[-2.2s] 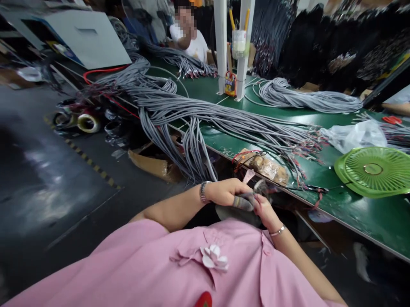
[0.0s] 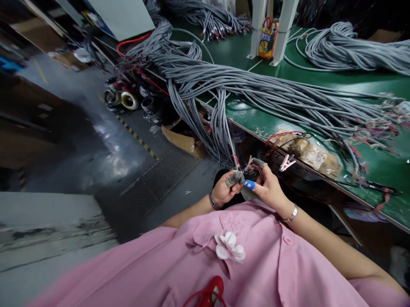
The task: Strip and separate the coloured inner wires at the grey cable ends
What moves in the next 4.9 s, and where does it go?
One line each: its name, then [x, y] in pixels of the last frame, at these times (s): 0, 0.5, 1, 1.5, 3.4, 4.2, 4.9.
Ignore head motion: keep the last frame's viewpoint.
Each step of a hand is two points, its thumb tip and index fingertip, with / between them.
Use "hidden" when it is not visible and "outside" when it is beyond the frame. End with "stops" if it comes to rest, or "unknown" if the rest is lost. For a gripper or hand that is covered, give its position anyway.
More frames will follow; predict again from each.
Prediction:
grey multi-core cable: [241, 172] [236, 170] [239, 174] [225, 163] [277, 175] [260, 192] [262, 184]
left hand: [238, 176]/[239, 181] [233, 173]/[234, 181] [236, 178]/[237, 183] [228, 165]/[226, 173] [278, 179]/[276, 178] [259, 198]/[261, 192] [254, 186]/[253, 180]
right hand: [247, 182]/[251, 165] [251, 177]/[258, 185] [244, 180]/[247, 171] [260, 192]/[265, 198] [293, 157]/[282, 166] [289, 174]/[282, 185] [275, 190]/[274, 198]

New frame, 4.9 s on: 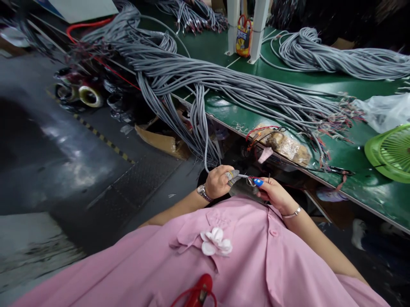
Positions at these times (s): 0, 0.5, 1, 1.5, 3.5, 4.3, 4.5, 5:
grey multi-core cable: [243, 177] [231, 165] [233, 182] [220, 164] [225, 180] [252, 163] [258, 159] [257, 164]
thin black tube: [269, 177] [261, 172] [253, 166] [254, 167] hidden hidden hidden hidden
left hand: [236, 179]/[235, 174] [227, 170]/[228, 168] [227, 184]/[230, 183] [215, 169]/[218, 169] unknown
right hand: [255, 181]/[255, 189] [253, 172]/[253, 178] [235, 171]/[237, 174] [238, 168]/[236, 158] [235, 185]/[229, 184] [275, 156]/[264, 168] [272, 155]/[264, 163] [272, 149]/[266, 157]

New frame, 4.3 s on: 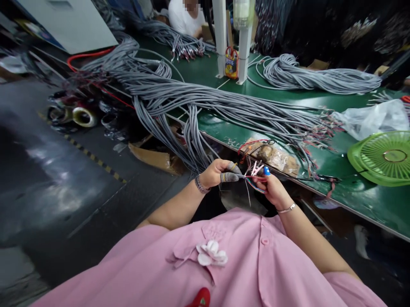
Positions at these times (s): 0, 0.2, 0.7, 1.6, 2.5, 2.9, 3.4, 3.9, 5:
grey multi-core cable: [243, 177] [250, 172] [249, 177] [234, 201] hidden hidden hidden hidden hidden
grey multi-core cable: hidden hidden hidden hidden hidden hidden [253, 134] [273, 191] [228, 186]
thin black tube: hidden hidden hidden hidden [318, 172] [328, 158] [328, 159] [329, 161] hidden
left hand: [238, 179]/[240, 176] [244, 174]/[245, 172] [245, 179]/[244, 177] [230, 203]/[231, 202] [228, 151]/[227, 144] [244, 133]/[247, 125] [252, 135]/[247, 132] [262, 189]/[255, 184] [234, 190]/[233, 194]
right hand: [265, 168]/[256, 180] [262, 167]/[256, 175] [262, 162]/[257, 170] [267, 167]/[259, 176] [301, 160]/[294, 162] [314, 154]/[302, 159] [312, 155]/[303, 158] [309, 158]/[305, 158] unknown

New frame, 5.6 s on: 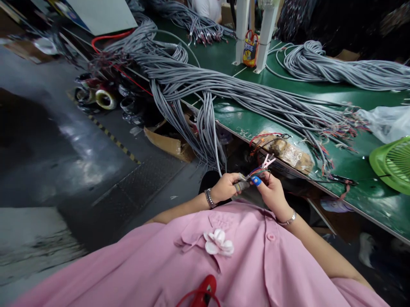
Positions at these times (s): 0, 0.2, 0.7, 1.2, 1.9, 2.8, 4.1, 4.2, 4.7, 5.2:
grey multi-core cable: [247, 178] [248, 178] [247, 177] [243, 171] [243, 182] [252, 197] [258, 170] [258, 170] [250, 183] [245, 183]
left hand: [249, 186]/[246, 187] [249, 185]/[246, 182] [247, 182]/[245, 180] [242, 176]/[240, 179] [242, 187]/[240, 189] [246, 201]/[252, 198] [256, 172]/[258, 172] [256, 172]/[259, 171] [245, 186]/[249, 187] [240, 186]/[244, 184]
right hand: [254, 178]/[252, 178] [255, 177]/[254, 177] [258, 176]/[257, 175] [253, 184]/[254, 178] [248, 185]/[247, 178] [276, 182]/[272, 174] [275, 154]/[271, 166] [275, 154]/[271, 167] [280, 160]/[270, 169] [279, 157]/[266, 165]

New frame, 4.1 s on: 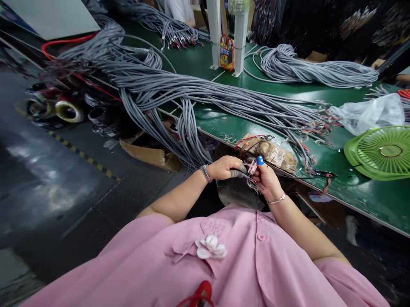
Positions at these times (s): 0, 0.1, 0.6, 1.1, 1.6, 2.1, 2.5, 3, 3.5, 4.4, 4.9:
grey multi-core cable: [245, 175] [245, 175] [238, 190] [232, 191] [243, 176] [246, 177] [235, 213] [235, 193] [242, 190] [244, 190] [233, 190]
left hand: [243, 178]/[246, 176] [243, 178]/[246, 176] [233, 194]/[238, 194] [228, 195]/[232, 192] [241, 181]/[244, 176] [244, 181]/[247, 178] [232, 209]/[235, 207] [232, 199]/[233, 193] [241, 197]/[242, 192] [242, 196]/[243, 191] [232, 197]/[232, 193]
right hand: [260, 157]/[258, 169] [260, 157]/[258, 170] [266, 162]/[257, 172] [264, 159]/[252, 168] [260, 159]/[254, 168] [261, 159]/[254, 167] [259, 173]/[253, 177] [256, 177]/[250, 180] [260, 162]/[255, 170] [265, 160]/[253, 169] [245, 205]/[242, 192]

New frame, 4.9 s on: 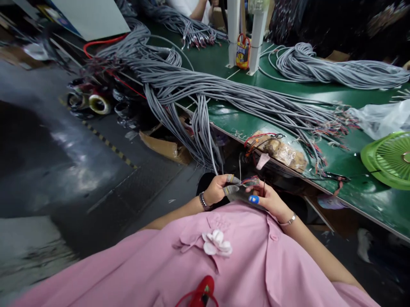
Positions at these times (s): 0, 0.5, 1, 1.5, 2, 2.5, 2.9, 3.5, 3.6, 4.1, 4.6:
grey multi-core cable: [240, 183] [245, 190] [256, 185] [248, 190] [250, 174] [254, 168] [247, 185] [242, 184] [243, 179] [254, 170] [255, 173]
thin black tube: [264, 184] [272, 182] [280, 180] [272, 174] [271, 174] [269, 174] [267, 173] hidden hidden hidden hidden
left hand: [239, 190]/[239, 186] [242, 200]/[243, 200] [255, 189]/[253, 195] [243, 190]/[245, 190] [245, 176]/[247, 173] [249, 170]/[251, 166] [242, 187]/[246, 183] [239, 187]/[241, 183] [240, 183]/[242, 177] [251, 173]/[252, 170] [253, 176]/[251, 174]
right hand: [251, 199]/[248, 186] [250, 194]/[247, 193] [262, 185]/[261, 187] [257, 175]/[262, 186] [271, 166]/[264, 177] [267, 162]/[262, 171] [256, 184]/[255, 191] [277, 169]/[270, 176] [283, 170]/[275, 176] [265, 159]/[263, 167] [267, 157]/[264, 165]

